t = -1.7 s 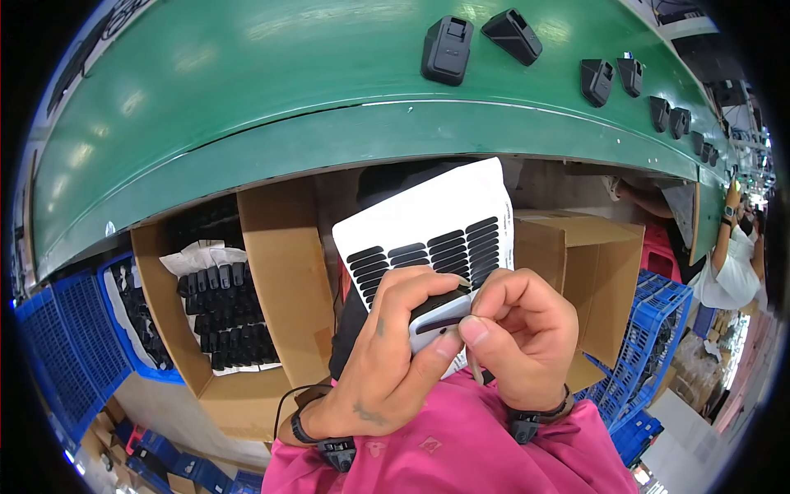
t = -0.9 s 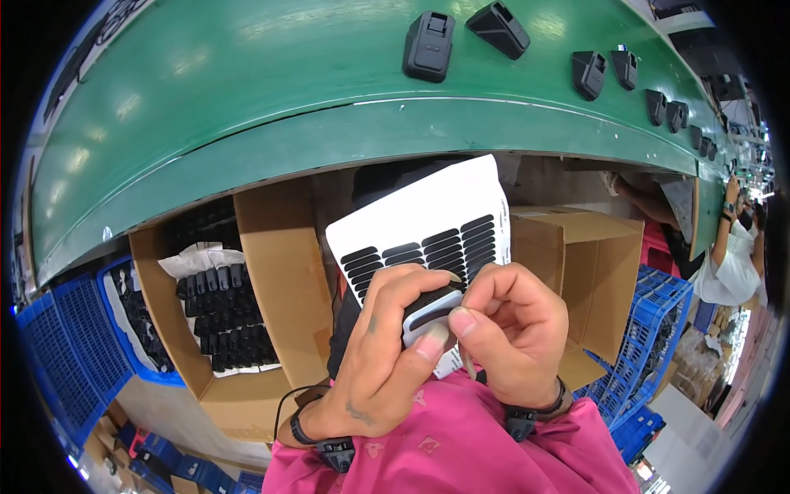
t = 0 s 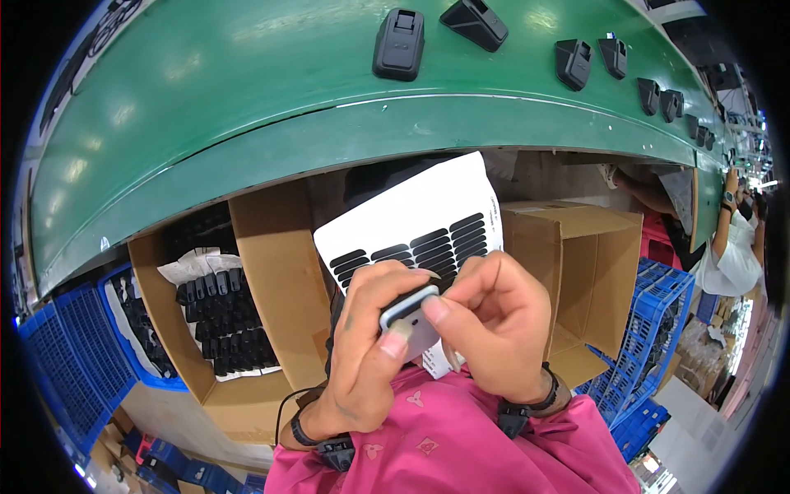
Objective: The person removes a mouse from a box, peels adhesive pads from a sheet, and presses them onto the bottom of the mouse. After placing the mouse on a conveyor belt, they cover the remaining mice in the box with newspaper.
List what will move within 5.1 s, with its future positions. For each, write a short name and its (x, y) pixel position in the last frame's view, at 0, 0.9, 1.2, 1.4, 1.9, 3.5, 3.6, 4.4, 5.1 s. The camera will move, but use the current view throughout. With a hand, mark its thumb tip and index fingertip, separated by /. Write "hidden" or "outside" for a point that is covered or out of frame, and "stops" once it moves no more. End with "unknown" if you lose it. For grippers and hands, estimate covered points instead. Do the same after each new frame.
black mouse-like device with gray base: (411, 316) (401, 349) (409, 362) (362, 345) (339, 310) (373, 324) (374, 323) (419, 299) (418, 335)
white sheet of black adhesive pads: (413, 247) (413, 247) (413, 247) (413, 247) (421, 255) (400, 274) stops
black oval adhesive pad: (407, 310) (375, 338) (345, 348) (329, 354) hidden hidden hidden hidden hidden
black oval adhesive pad: hidden hidden hidden hidden hidden (398, 260) (399, 260) (487, 294) (427, 332)
thin metal tool: (452, 357) hidden hidden hidden hidden hidden hidden hidden (447, 375)
left hand: (399, 340)/(416, 276) (384, 358)/(393, 285) (388, 361)/(404, 334) (369, 350)/(367, 311) (347, 309)/(364, 272) (389, 327)/(398, 269) (390, 331)/(402, 276) (428, 320)/(404, 252) (428, 351)/(413, 284)
right hand: (439, 304)/(456, 301) (426, 363)/(443, 342) (424, 374)/(441, 350) (393, 365)/(404, 340) (387, 264)/(374, 240) (426, 267)/(426, 263) (431, 263)/(431, 261) (503, 301)/(499, 305) (456, 335)/(463, 330)

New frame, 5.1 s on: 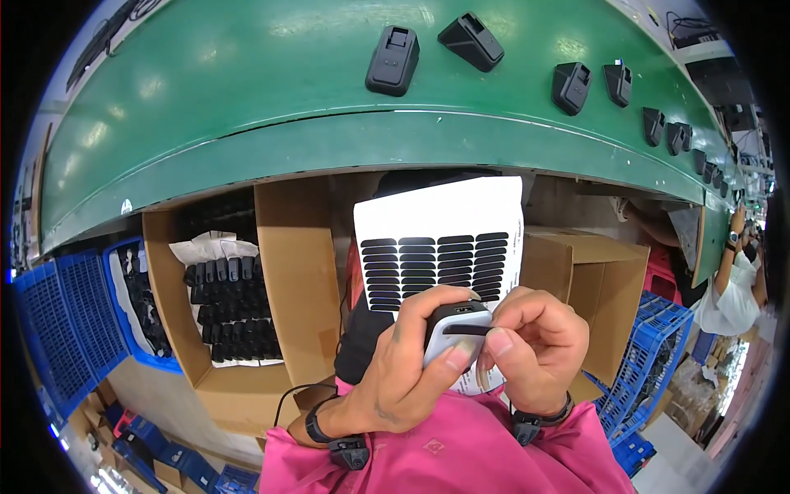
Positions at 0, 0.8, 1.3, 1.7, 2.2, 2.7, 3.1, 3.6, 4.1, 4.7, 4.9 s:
black mouse-like device with gray base: (456, 333) (453, 329) (452, 328) (446, 324) (436, 321) (437, 315) (280, 279) (280, 259) (284, 245) (264, 255) hidden
white sheet of black adhesive pads: (438, 279) (438, 279) (438, 279) (438, 279) (438, 279) (438, 279) (472, 272) (516, 271) stops
black oval adhesive pad: (467, 330) (461, 324) (457, 319) (450, 317) (435, 302) (441, 295) hidden hidden hidden hidden hidden
thin metal tool: (481, 372) (475, 367) (474, 366) (468, 361) (464, 344) hidden hidden hidden hidden hidden hidden
left hand: (464, 350)/(456, 285) (448, 342)/(455, 286) (445, 336)/(452, 283) (439, 336)/(445, 283) (428, 323)/(438, 278) (430, 317)/(441, 279) (267, 284)/(270, 257) (284, 257)/(279, 254) (284, 233)/(286, 245) (269, 260)/(260, 262) (284, 247)/(274, 249)
right hand: (495, 334)/(499, 331) (485, 328)/(491, 328) (482, 323)/(488, 325) (473, 320)/(482, 321) (468, 305)/(474, 307) (461, 294)/(462, 297) (537, 238)/(548, 219) (556, 234)/(549, 225) stops

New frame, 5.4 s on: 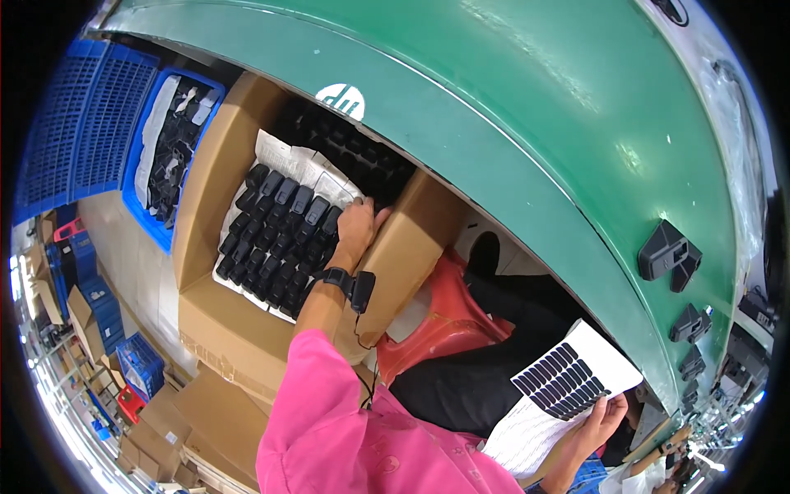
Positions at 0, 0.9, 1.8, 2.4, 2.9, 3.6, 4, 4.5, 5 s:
white sheet of black adhesive pads: (559, 395) (519, 373) (656, 230) (673, 243) stops
black wedge-shaped device: (662, 249) (662, 249) (687, 290) (700, 288) hidden hidden hidden hidden hidden
left hand: (386, 210)/(371, 207) (489, 389)/(496, 334) (645, 157)/(631, 106) (279, 255)/(279, 252) (271, 173)/(261, 166) (273, 175)/(262, 165) (263, 190)/(251, 176) (264, 189)/(253, 175) (260, 236)/(241, 227)
right hand: (607, 398)/(610, 387) (641, 298)/(684, 260) (686, 290)/(705, 275) (699, 290)/(716, 273) (702, 307)/(716, 299) (703, 305)/(716, 299) (703, 301)/(715, 296) (703, 299)/(714, 296) (699, 282)/(715, 270)

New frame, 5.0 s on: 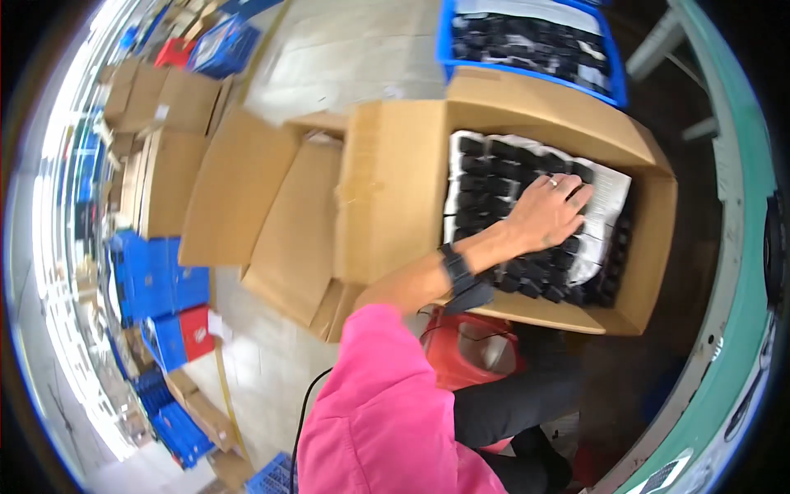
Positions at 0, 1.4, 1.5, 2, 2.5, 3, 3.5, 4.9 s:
torn newspaper with color pictures: hidden (271, 181) (271, 181) (271, 181) (271, 181) (245, 174) (196, 200) (241, 270)
newspaper with red lettering: hidden (337, 225) (330, 235) (298, 216) (313, 214) (313, 214) (313, 214) hidden
brown cardboard box flap: (294, 232) (248, 206) (262, 209) (239, 207) (239, 191) (218, 202) stops
left hand: (571, 217)/(573, 193) (321, 241)/(322, 230) (305, 229)/(306, 221) (268, 240)/(269, 238) (273, 184)/(270, 185) (248, 173)/(248, 170) (184, 187)/(186, 185) (161, 165)/(177, 157)

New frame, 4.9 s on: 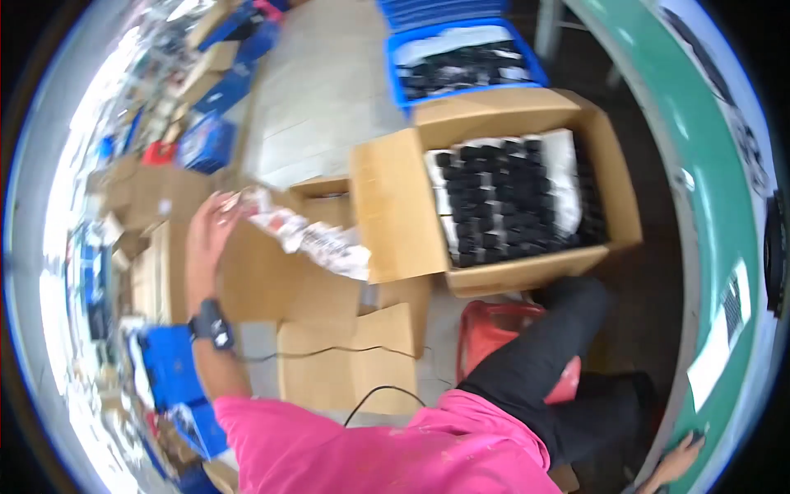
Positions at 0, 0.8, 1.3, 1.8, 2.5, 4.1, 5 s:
torn newspaper with color pictures: (302, 235) (695, 269) (688, 293) (696, 309) (664, 328) (560, 176) (560, 180)
black wedge-shaped device: hidden (691, 412) (688, 448) (697, 436) stops
right hand: (696, 417)/(710, 419) (681, 421)/(701, 420) (673, 453)/(688, 459) (620, 388)/(634, 355) (695, 391)/(705, 376) (566, 125)/(570, 104) (561, 217)/(569, 179)

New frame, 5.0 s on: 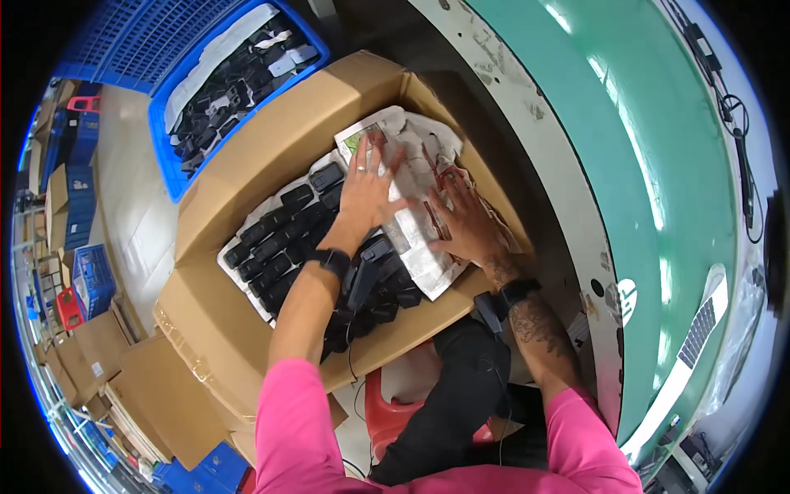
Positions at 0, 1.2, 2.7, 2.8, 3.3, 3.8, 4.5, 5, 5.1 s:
white sheet of black adhesive pads: (686, 361) (686, 361) (686, 361) (686, 361) (686, 361) (675, 397) outside (514, 469) (519, 467)
torn newspaper with color pictures: (420, 198) (438, 195) (436, 193) (423, 188) (498, 290) stops
black wedge-shaped device: (637, 493) (637, 493) (637, 493) (637, 493) (637, 493) (637, 493) (637, 493) (636, 474) (633, 475)
left hand: (413, 198)/(402, 146) (448, 173)/(435, 123) (427, 260)/(437, 190) (412, 265)/(402, 216) (681, 310)/(705, 267) (718, 397)/(733, 370) outside (540, 481)/(554, 462) (546, 483)/(559, 456)
right hand: (440, 244)/(436, 187) (458, 267)/(464, 211) (491, 441)/(518, 412) (485, 466)/(510, 438) (634, 462)/(649, 453) (636, 464)/(656, 448) outside (628, 472)/(633, 473) (627, 474)/(631, 470)

